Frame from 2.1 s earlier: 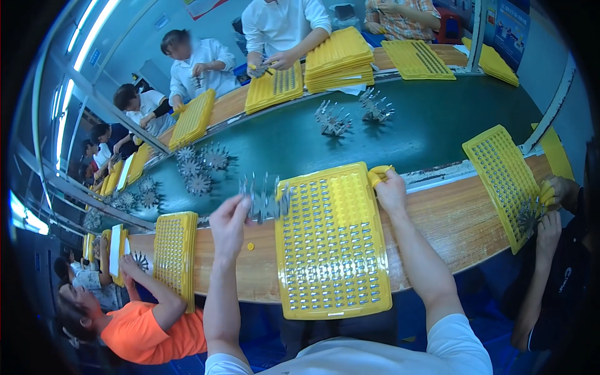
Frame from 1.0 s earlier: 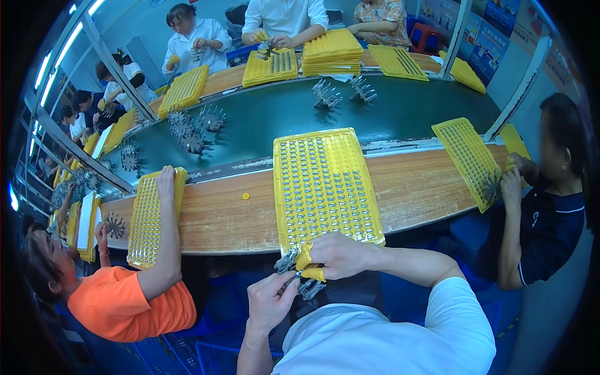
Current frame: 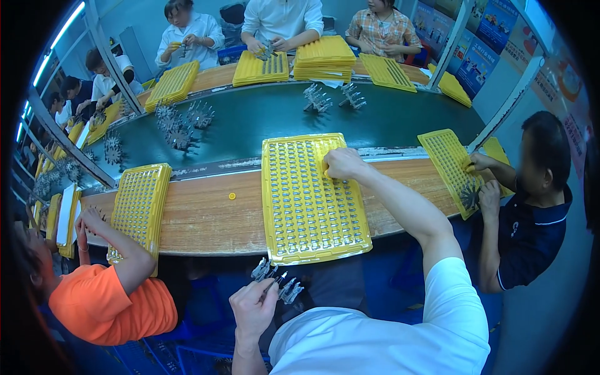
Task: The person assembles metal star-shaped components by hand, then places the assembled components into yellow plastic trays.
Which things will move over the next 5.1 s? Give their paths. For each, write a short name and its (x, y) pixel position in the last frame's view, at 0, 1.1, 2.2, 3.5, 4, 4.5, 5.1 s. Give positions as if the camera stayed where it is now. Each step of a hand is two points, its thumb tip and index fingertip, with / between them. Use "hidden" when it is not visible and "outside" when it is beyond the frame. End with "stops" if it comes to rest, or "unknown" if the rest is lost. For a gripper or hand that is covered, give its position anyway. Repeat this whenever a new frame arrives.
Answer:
metal star-shaped component: (277, 280) (276, 274) (267, 275) (265, 264) (264, 268) (255, 269) (259, 268)
left hand: (275, 287)/(273, 283) (272, 286)/(260, 273) (263, 282)/(260, 279) (261, 277)/(253, 269) (265, 273)/(262, 272) (252, 275)/(249, 273) (259, 277)/(256, 273)
right hand: (331, 170)/(330, 168) (268, 267)/(264, 261) (330, 165)/(329, 161) (266, 271)/(261, 263) (287, 247)/(292, 240) (329, 162)/(326, 159) (298, 172)/(294, 168)

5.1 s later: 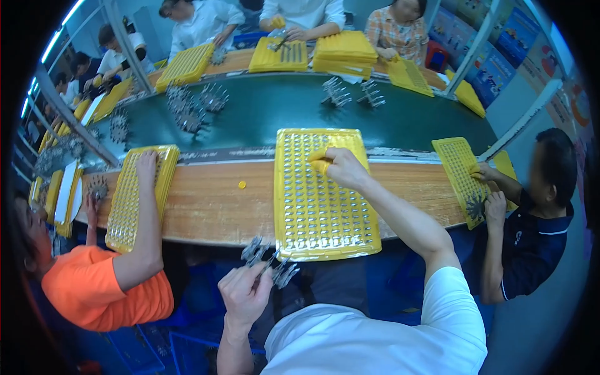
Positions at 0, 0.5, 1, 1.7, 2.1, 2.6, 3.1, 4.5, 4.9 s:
metal star-shaped component: (269, 262) (273, 258) (268, 259) (267, 264) (261, 264) (270, 256) (264, 258) (261, 252) (257, 254)
left hand: (268, 271)/(266, 267) (278, 273)/(270, 261) (275, 266)/(274, 265) (267, 268)/(265, 265) (261, 273)/(259, 266) (262, 269)/(250, 256) (270, 267)/(268, 263) (266, 263)/(261, 258) (257, 265)/(250, 260)
right hand: (315, 165)/(311, 160) (273, 257)/(267, 248) (290, 264)/(292, 255) (344, 153)/(340, 149) (320, 153)/(318, 149) (268, 259)/(258, 250) (288, 259)/(292, 254) (259, 245)/(251, 238) (262, 260)/(253, 253)

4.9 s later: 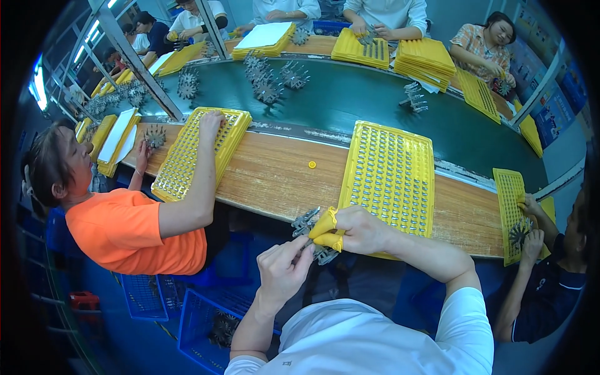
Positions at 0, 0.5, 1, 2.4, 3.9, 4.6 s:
metal star-shaped component: (315, 235) (318, 239) (318, 246) (313, 242) (304, 241) (315, 232)
left hand: (312, 247)/(308, 240) (324, 248)/(323, 246) (316, 252)/(317, 250) (310, 250)/(309, 246) (297, 247)/(297, 243) (313, 242)/(312, 236)
right hand: (320, 242)/(312, 234) (338, 246)/(337, 237) (371, 201)/(370, 193) (381, 152)/(376, 147) (411, 144)/(408, 140) (384, 150)/(381, 146)

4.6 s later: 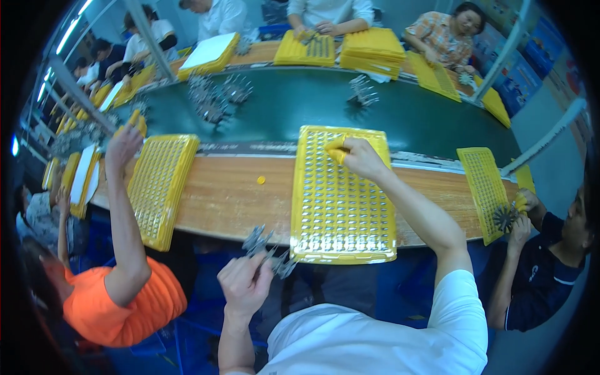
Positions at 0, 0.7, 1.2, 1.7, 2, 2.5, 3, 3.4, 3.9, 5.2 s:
metal star-shaped component: (268, 252) (269, 254) (262, 257) (263, 256) (266, 253) (266, 254) (275, 257) (271, 264) (268, 259) (274, 257)
left hand: (268, 262)/(265, 257) (268, 268)/(265, 261) (262, 264)/(260, 261) (262, 264)/(259, 259) (264, 262)/(261, 257) (266, 266)/(262, 259) (276, 270)/(269, 257) (273, 273)/(270, 268) (266, 266)/(264, 263) (269, 269)/(260, 255)
right hand: (332, 153)/(329, 149) (278, 263)/(274, 256) (333, 166)/(329, 160) (363, 137)/(359, 135) (365, 136)/(361, 133) (338, 141)/(335, 137) (274, 252)/(268, 243) (283, 268)/(289, 260) (362, 178)/(359, 172) (270, 253)/(263, 245)

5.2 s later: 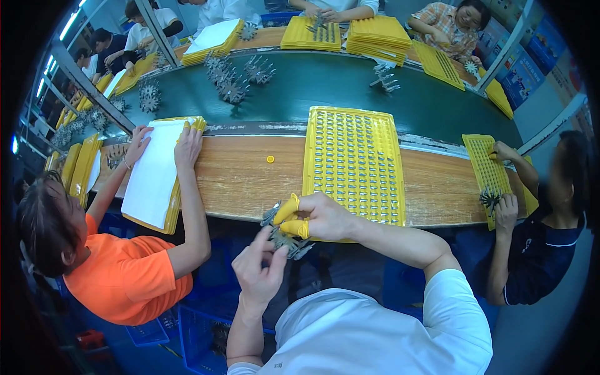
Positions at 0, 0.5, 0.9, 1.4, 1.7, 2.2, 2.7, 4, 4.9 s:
left hand: (281, 246)/(272, 232) (286, 247)/(287, 244) (277, 245)/(275, 241) (284, 244)/(281, 240) (284, 246)/(281, 241) (297, 244)/(292, 236) (297, 250)/(293, 244) (287, 245)/(285, 238) (291, 247)/(288, 239)
right hand: (282, 230)/(274, 222) (301, 242)/(303, 234) (382, 150)/(375, 144) (384, 147)/(383, 145) (375, 144)/(372, 141) (295, 225)/(288, 216) (306, 246)/(302, 238) (366, 138)/(363, 134) (305, 238)/(298, 231)

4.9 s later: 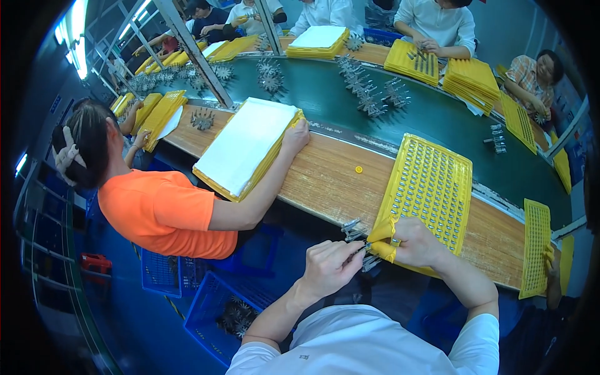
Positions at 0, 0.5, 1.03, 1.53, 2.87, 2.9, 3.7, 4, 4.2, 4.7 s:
metal star-shaped component: (362, 245) (363, 251) (354, 251) (358, 251) (305, 245) (302, 250) (270, 323) hidden hidden hidden
left hand: (360, 253)/(362, 244) (366, 257)/(367, 255) (349, 256)/(350, 250) (351, 256)/(353, 251) (299, 255)/(295, 251) (296, 258)/(292, 254) (277, 324)/(266, 321) (312, 283)/(308, 276) (373, 238)/(374, 229) (409, 128)/(400, 117)
right hand: (376, 248)/(374, 241) (399, 249)/(399, 242) (469, 184)/(466, 180) (465, 184)/(463, 181) (493, 190)/(493, 182) (494, 190)/(493, 182) (497, 186)/(496, 178) (489, 193)/(488, 185) (491, 192)/(489, 186) (482, 191)/(482, 186)

